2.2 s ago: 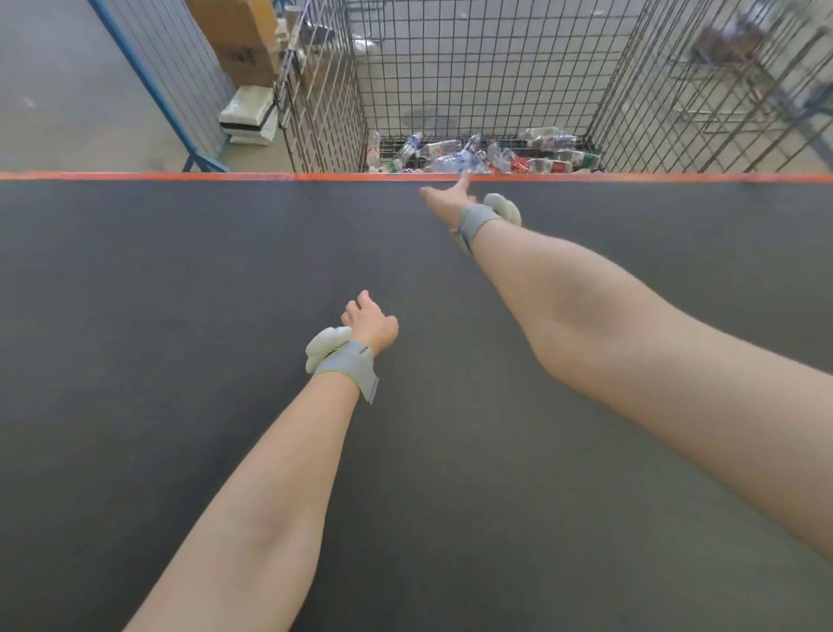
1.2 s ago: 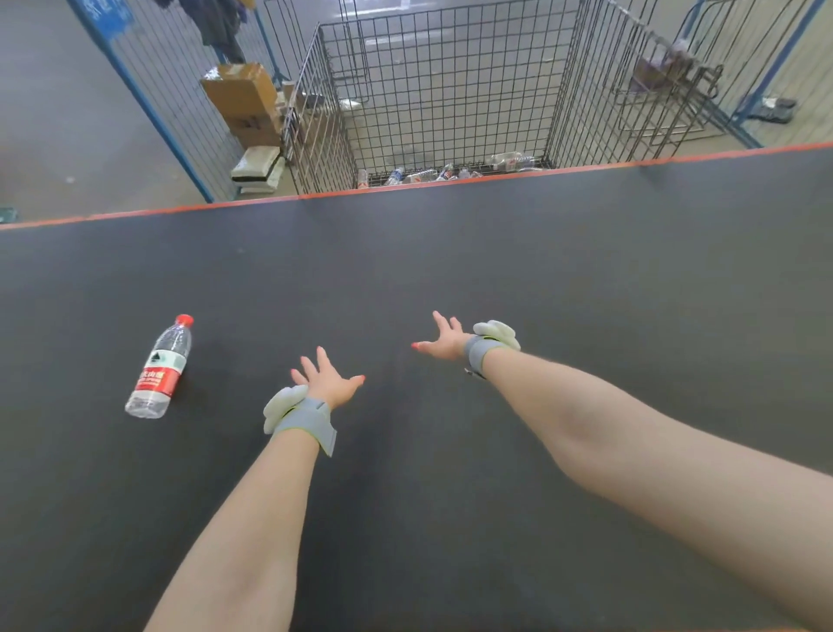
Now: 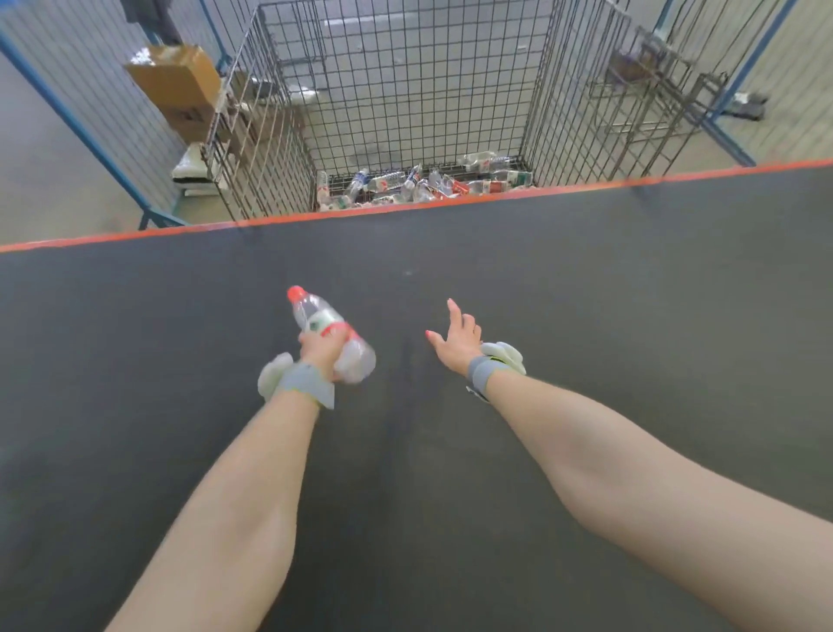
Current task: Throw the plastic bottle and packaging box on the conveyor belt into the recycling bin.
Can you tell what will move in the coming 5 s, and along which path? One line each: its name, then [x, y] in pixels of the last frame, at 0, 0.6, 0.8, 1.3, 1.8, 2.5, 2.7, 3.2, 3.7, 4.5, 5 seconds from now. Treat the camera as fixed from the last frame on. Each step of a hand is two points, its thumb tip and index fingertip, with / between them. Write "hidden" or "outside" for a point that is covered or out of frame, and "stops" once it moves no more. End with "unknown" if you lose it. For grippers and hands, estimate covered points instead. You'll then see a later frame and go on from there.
pale green label bottle with white cap: hidden [153, 533] [153, 533] [341, 561] [403, 392] hidden hidden hidden hidden hidden hidden
left hand: [351, 320]/[317, 335] [375, 285]/[327, 292] [372, 359]/[330, 350] [264, 521]/[245, 497] [315, 422]/[292, 405] [353, 409]/[322, 387] [341, 470]/[308, 443] [321, 544]/[280, 496] [313, 593]/[272, 538] [251, 573]/[213, 527] [172, 573]/[143, 546]
right hand: [433, 330]/[454, 302] [395, 277]/[418, 255] [399, 337]/[422, 313] [330, 544]/[374, 464] [387, 382]/[430, 343] [391, 378]/[422, 337] [420, 460]/[445, 409] [412, 503]/[437, 439] [401, 549]/[430, 480] [379, 565]/[413, 492] [294, 560]/[332, 484]

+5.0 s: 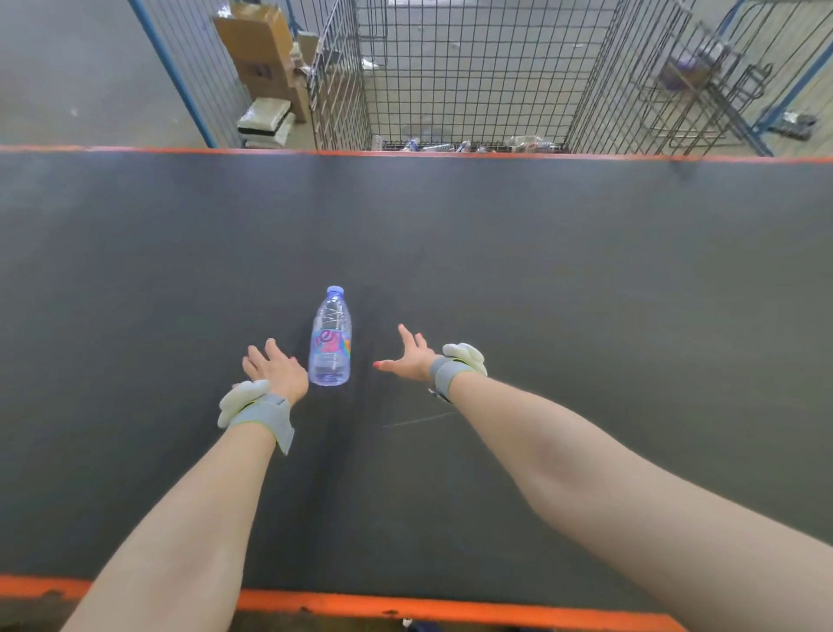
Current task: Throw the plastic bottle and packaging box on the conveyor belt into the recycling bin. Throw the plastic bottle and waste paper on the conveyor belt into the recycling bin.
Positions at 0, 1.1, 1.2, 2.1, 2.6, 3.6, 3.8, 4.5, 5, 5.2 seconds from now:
bluish water bottle with pink label: [331, 339] [492, 200] [489, 126] hidden hidden hidden hidden hidden hidden hidden
gold and red plastic bottle: hidden hidden hidden hidden [134, 313] [343, 300] [390, 301] [428, 97] hidden hidden
left hand: [288, 361]/[266, 342] [419, 253]/[398, 238] [419, 242]/[398, 229] [412, 336]/[384, 314] [372, 382]/[341, 358] [351, 341]/[329, 310] [385, 336]/[366, 297] [456, 117]/[406, 117] [422, 272]/[406, 251] [401, 340]/[386, 314]
right hand: [377, 365]/[404, 328] [474, 192]/[509, 183] [466, 116]/[507, 121] [458, 310]/[478, 285] [476, 376]/[484, 342] [402, 337]/[400, 299] [406, 331]/[405, 295] [460, 126]/[476, 106] [436, 255]/[452, 235] [430, 356]/[445, 315]

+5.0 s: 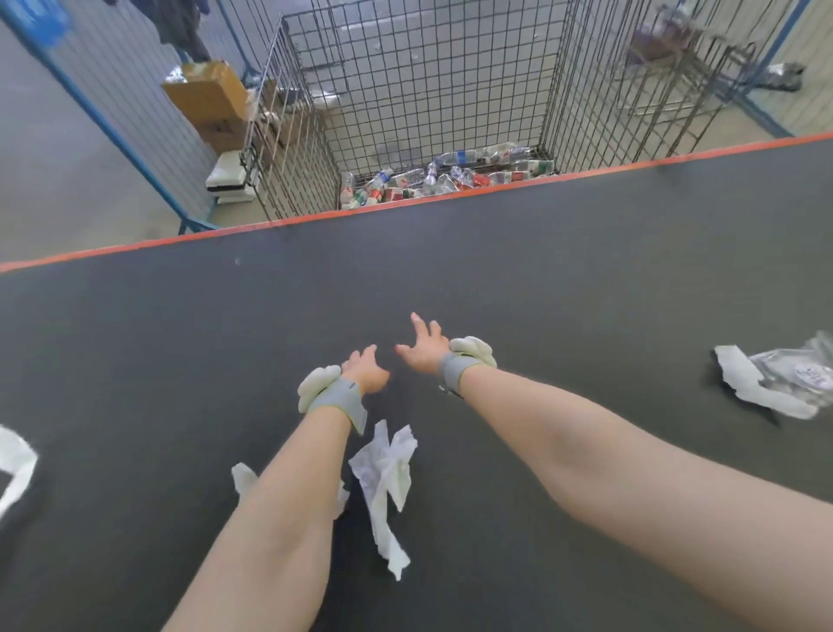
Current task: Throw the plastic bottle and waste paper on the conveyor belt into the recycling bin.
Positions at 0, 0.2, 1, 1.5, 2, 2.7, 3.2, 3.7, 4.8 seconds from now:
capless bottle with pale green label: hidden hidden [86, 534] [86, 534] [391, 439] [373, 190] hidden hidden hidden
left hand: [386, 369]/[366, 342] [373, 459]/[354, 424] [343, 577]/[314, 531] [285, 546]/[249, 509] [417, 446]/[365, 414] [367, 186]/[362, 216] [395, 344]/[362, 333] [432, 511]/[402, 461] [340, 547]/[284, 502]
right hand: [399, 348]/[416, 315] [407, 478]/[421, 415] [430, 530]/[444, 475] [345, 538]/[350, 479] [417, 416]/[434, 382] [417, 209]/[435, 193] [421, 306]/[440, 284] [463, 483]/[478, 437] [417, 507]/[419, 453]

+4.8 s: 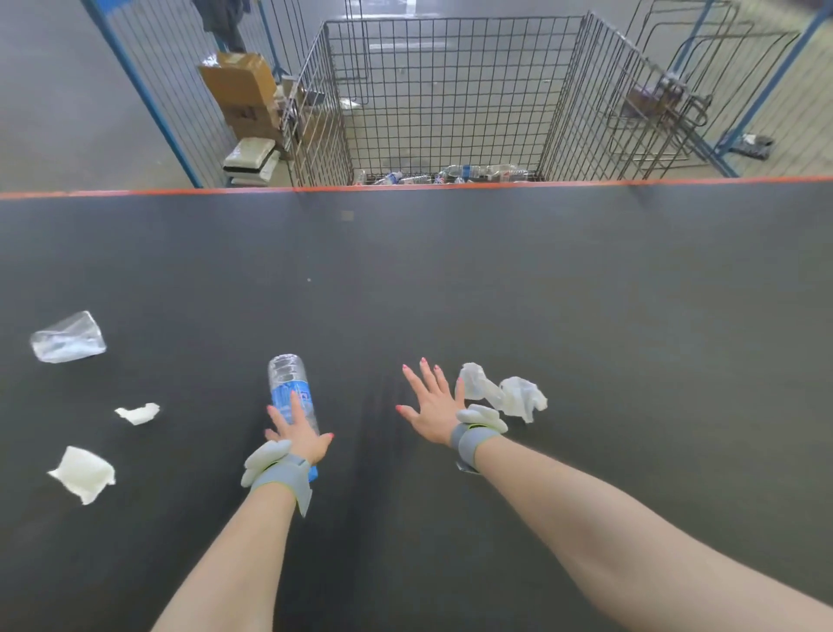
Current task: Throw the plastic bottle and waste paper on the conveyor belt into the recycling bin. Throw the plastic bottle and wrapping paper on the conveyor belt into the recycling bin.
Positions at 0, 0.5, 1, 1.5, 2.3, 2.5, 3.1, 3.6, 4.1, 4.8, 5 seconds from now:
water bottle with blue cap and blue label: [293, 404] [368, 345] [388, 152] hidden hidden hidden hidden hidden hidden hidden hidden
short red plastic bottle: hidden hidden hidden hidden hidden hidden outside outside outside [320, 279] [360, 185]
left hand: [331, 435]/[288, 394] [391, 351]/[361, 324] [409, 153]/[366, 159] [401, 302]/[372, 280] [353, 411]/[330, 381] [336, 435]/[314, 412] [350, 428]/[333, 405] [317, 435]/[293, 406] [288, 432]/[260, 407] [312, 376]/[292, 359] [338, 342]/[318, 326]
right hand: [401, 404]/[407, 365] [428, 342]/[440, 313] [434, 185]/[448, 176] [418, 280]/[432, 265] [410, 409]/[420, 368] [394, 443]/[397, 401] [409, 454]/[420, 420] [406, 450]/[415, 412] [371, 431]/[381, 395] [346, 378]/[363, 333] [378, 333]/[399, 297]

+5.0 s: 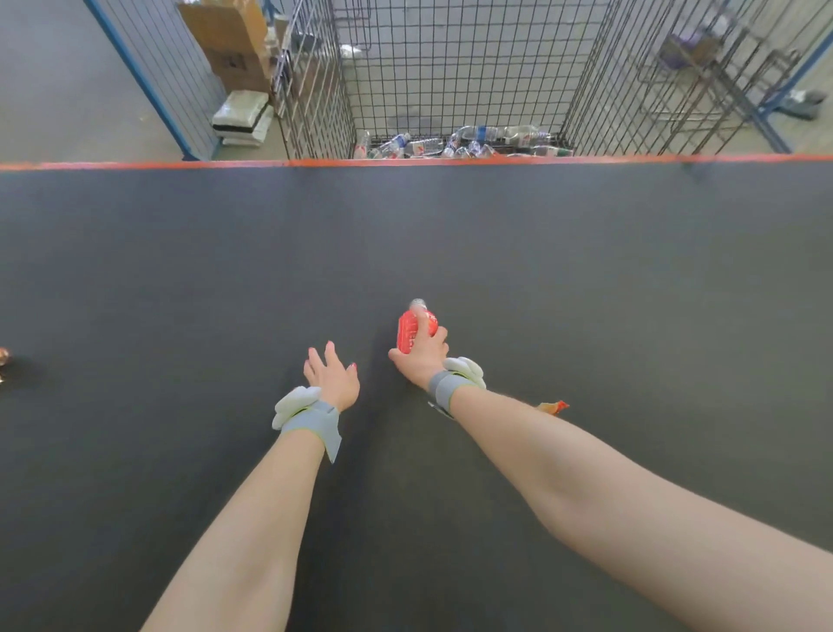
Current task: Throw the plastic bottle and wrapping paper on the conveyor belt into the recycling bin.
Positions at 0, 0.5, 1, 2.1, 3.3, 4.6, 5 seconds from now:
short red plastic bottle: [416, 330] [433, 94] hidden hidden hidden hidden hidden
slim clear bottle with blue label: hidden hidden hidden outside outside [444, 249] [458, 121]
left hand: [348, 363]/[324, 342] [390, 278]/[367, 263] [359, 392]/[331, 361] [331, 483]/[317, 452] [270, 484]/[230, 449] [351, 319]/[329, 304] [391, 276]/[368, 264]
right hand: [394, 352]/[418, 308] [410, 162]/[446, 136] [443, 405]/[463, 365] [398, 473]/[419, 410] [398, 486]/[420, 439] [409, 290]/[442, 259] [418, 178]/[452, 147]

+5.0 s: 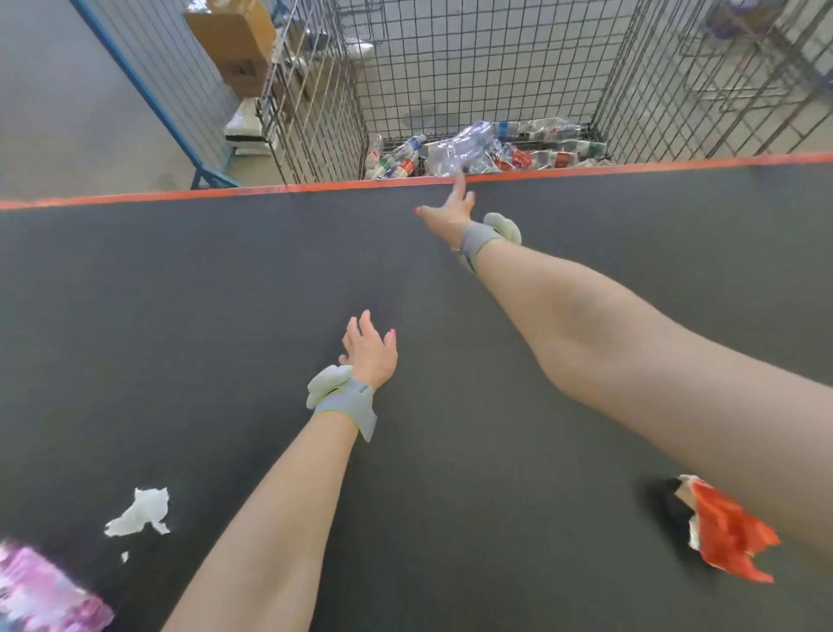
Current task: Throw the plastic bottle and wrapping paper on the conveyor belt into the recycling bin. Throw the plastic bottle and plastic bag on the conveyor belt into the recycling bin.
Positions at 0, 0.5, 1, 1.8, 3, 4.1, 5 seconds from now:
blue tinted plastic bottle: hidden outside outside [514, 539] hidden hidden hidden
pink snack wrapper: [47, 593] [47, 593] [47, 593] [541, 523] [769, 409] [769, 409] hidden
white label tea bottle with green neck: hidden hidden hidden hidden [30, 532] [387, 458] [366, 104]
left hand: [388, 331]/[362, 313] [387, 493]/[349, 438] outside/[346, 544] [427, 568]/[390, 475] [418, 463]/[388, 414] [403, 506]/[373, 442] [420, 308]/[377, 290]
right hand: [417, 212]/[457, 172] [433, 466]/[460, 402] outside/[382, 567] [512, 556]/[501, 487] [431, 396]/[456, 372] [498, 473]/[507, 433] [447, 262]/[465, 244]

